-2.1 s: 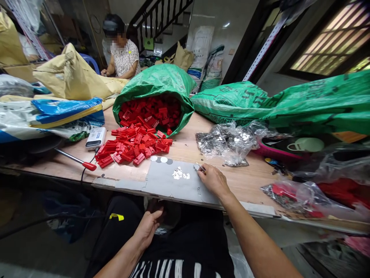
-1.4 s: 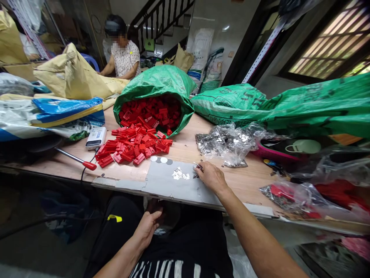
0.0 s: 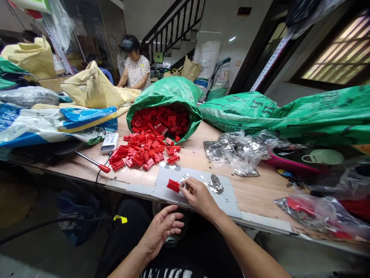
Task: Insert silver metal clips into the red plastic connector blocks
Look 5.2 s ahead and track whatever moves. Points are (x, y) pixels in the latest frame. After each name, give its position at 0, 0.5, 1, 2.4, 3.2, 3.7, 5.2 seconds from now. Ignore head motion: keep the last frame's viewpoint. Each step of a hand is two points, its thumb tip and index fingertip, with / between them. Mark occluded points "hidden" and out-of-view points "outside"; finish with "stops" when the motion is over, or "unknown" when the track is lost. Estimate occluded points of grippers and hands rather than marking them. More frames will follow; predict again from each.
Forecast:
red plastic connector block: (173, 185) (173, 215) (172, 211) (181, 205) (182, 211) (182, 211) (185, 221)
small yellow-handled screwdriver: (186, 186) (201, 200) (209, 182) (205, 204) (195, 209) (201, 208) (195, 210)
left hand: (175, 214)/(177, 206) (177, 217)/(178, 211) (177, 214)/(174, 205) (189, 209)/(183, 195) (189, 217)/(185, 204) (188, 217)/(184, 204) (190, 232)/(185, 213)
right hand: (183, 187)/(181, 189) (196, 201)/(194, 201) (208, 184)/(207, 184) (200, 205)/(200, 207) (192, 211)/(187, 212) (193, 208)/(196, 213) (193, 224)/(192, 215)

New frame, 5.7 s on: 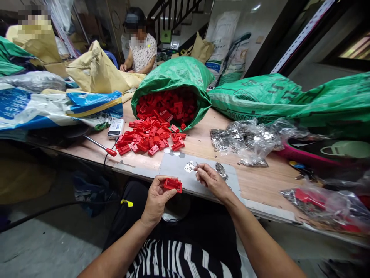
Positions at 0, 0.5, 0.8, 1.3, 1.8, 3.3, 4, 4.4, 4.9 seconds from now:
red plastic connector block: (172, 185) (173, 187) (173, 187) (175, 189) (177, 189) (175, 179) (176, 181) (174, 182) (179, 189)
small yellow-handled screwdriver: (198, 169) (203, 168) (203, 164) (202, 163) (195, 180) (185, 185) (184, 185) (186, 182) (189, 189)
left hand: (176, 189)/(170, 180) (177, 190)/(171, 180) (177, 190)/(171, 180) (182, 194)/(176, 183) (182, 194)/(178, 183) (179, 186)/(182, 174) (180, 185)/(182, 175) (179, 186)/(179, 177) (176, 182)/(176, 186)
right hand: (198, 167)/(196, 171) (203, 170)/(201, 171) (203, 168)/(202, 169) (203, 168)/(202, 168) (184, 183)/(184, 185) (189, 185)/(184, 185) (187, 185)/(183, 186) (190, 183)/(184, 182) (189, 196)/(181, 183)

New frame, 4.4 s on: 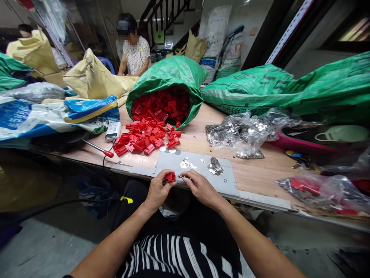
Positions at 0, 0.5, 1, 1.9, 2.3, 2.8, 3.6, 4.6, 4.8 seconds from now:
red plastic connector block: (170, 178) (173, 183) (175, 187) hidden hidden hidden hidden hidden hidden
red plastic connector block: hidden hidden hidden hidden (171, 145) (172, 187) (171, 183) (174, 188) (175, 188)
small yellow-handled screwdriver: (181, 177) (183, 183) (183, 187) (187, 165) (183, 172) (177, 185) (203, 159) (185, 184) (184, 182)
left hand: (175, 182)/(174, 173) (169, 177)/(170, 181) (171, 181)/(174, 182) (170, 192)/(169, 191) (171, 192)/(166, 192) (165, 182)/(180, 188) (179, 191)/(173, 178) (180, 190)/(177, 181) (181, 191)/(178, 181)
right hand: (184, 178)/(179, 178) (183, 190)/(175, 179) (183, 189)/(175, 186) (187, 167)/(183, 165) (174, 150)/(171, 141) (177, 189)/(172, 189) (204, 160)/(203, 160) (182, 185)/(179, 187) (183, 184)/(181, 187)

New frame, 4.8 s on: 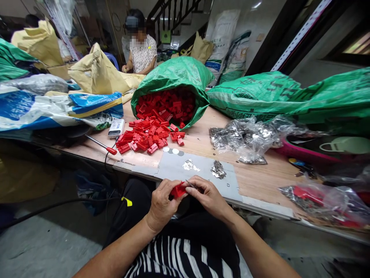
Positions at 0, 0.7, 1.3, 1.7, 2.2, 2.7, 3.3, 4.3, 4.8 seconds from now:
red plastic connector block: (179, 190) (182, 193) (184, 199) (185, 203) (176, 188) (177, 190) (180, 191) (181, 189) (176, 180)
small yellow-handled screwdriver: (188, 185) (197, 184) (197, 190) (197, 193) (203, 166) (203, 165) (194, 184) (194, 186) (192, 177)
left hand: (185, 193)/(182, 183) (188, 195)/(187, 186) (191, 204)/(190, 192) (193, 214)/(189, 199) (182, 194)/(178, 184) (184, 195)/(180, 185) (185, 195)/(185, 185) (187, 199)/(185, 180) (181, 185)/(181, 176)
right hand: (188, 187)/(184, 189) (188, 189)/(193, 190) (191, 196)/(193, 193) (194, 205)/(194, 198) (201, 169)/(201, 170) (203, 168)/(203, 169) (187, 185)/(186, 182) (186, 190)/(187, 188) (192, 179)/(186, 177)

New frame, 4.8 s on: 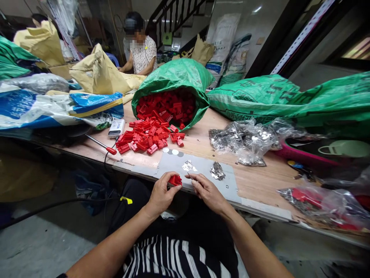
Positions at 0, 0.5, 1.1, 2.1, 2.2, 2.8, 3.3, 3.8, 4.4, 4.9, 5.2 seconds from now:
red plastic connector block: (175, 181) (175, 178) (175, 178) (183, 186) (183, 186) (176, 177) (175, 177) (175, 178) (173, 177) (174, 181) (174, 183)
small yellow-handled screwdriver: (191, 178) (185, 182) (183, 182) (196, 186) (196, 186) (190, 176) (184, 182) (183, 182) (183, 180) (183, 185) (183, 185)
left hand: (180, 185)/(180, 177) (178, 183)/(183, 169) (178, 183)/(181, 173) (187, 194)/(186, 178) (188, 194)/(186, 177) (182, 184)/(182, 173) (178, 183)/(182, 171) (178, 183)/(182, 172) (179, 183)/(179, 174) (172, 175)/(174, 176) (171, 175)/(175, 177)
right hand: (191, 180)/(185, 178) (187, 183)/(182, 182) (185, 183)/(182, 184) (186, 191)/(196, 189) (185, 191)/(196, 189) (190, 178)/(188, 178) (188, 182)/(184, 183) (186, 182)/(183, 183) (185, 182)/(181, 181) (186, 189)/(177, 178) (186, 187)/(177, 179)

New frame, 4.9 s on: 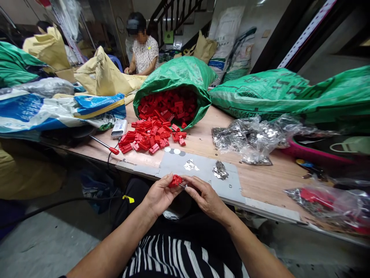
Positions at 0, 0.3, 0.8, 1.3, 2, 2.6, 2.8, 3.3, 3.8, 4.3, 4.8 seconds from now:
red plastic connector block: (176, 181) (176, 182) (179, 199) hidden hidden hidden hidden hidden hidden hidden hidden
red plastic connector block: hidden hidden hidden hidden (156, 149) (170, 169) (171, 172) (173, 176) (173, 183) (178, 185) (178, 186)
small yellow-handled screwdriver: (184, 185) (184, 185) (194, 177) (194, 176) (197, 173) (200, 162) (196, 157) (194, 156) (203, 160) (203, 165) (208, 167)
left hand: (174, 174)/(175, 176) (172, 175)/(176, 176) (179, 190)/(176, 195) (184, 198)/(183, 196) (162, 154)/(155, 151) (170, 170)/(166, 172) (171, 177)/(169, 175) (174, 182)/(172, 174) (175, 183)/(171, 176) (175, 184)/(178, 172) (178, 186)/(181, 178)
right hand: (187, 188)/(179, 177) (187, 186)/(178, 179) (195, 179)/(188, 178) (196, 179)/(189, 178) (200, 177)/(194, 177) (199, 162)/(197, 163) (195, 159)/(194, 159) (193, 159)/(194, 160) (199, 162)/(197, 161) (198, 167)/(198, 168) (203, 167)/(201, 166)

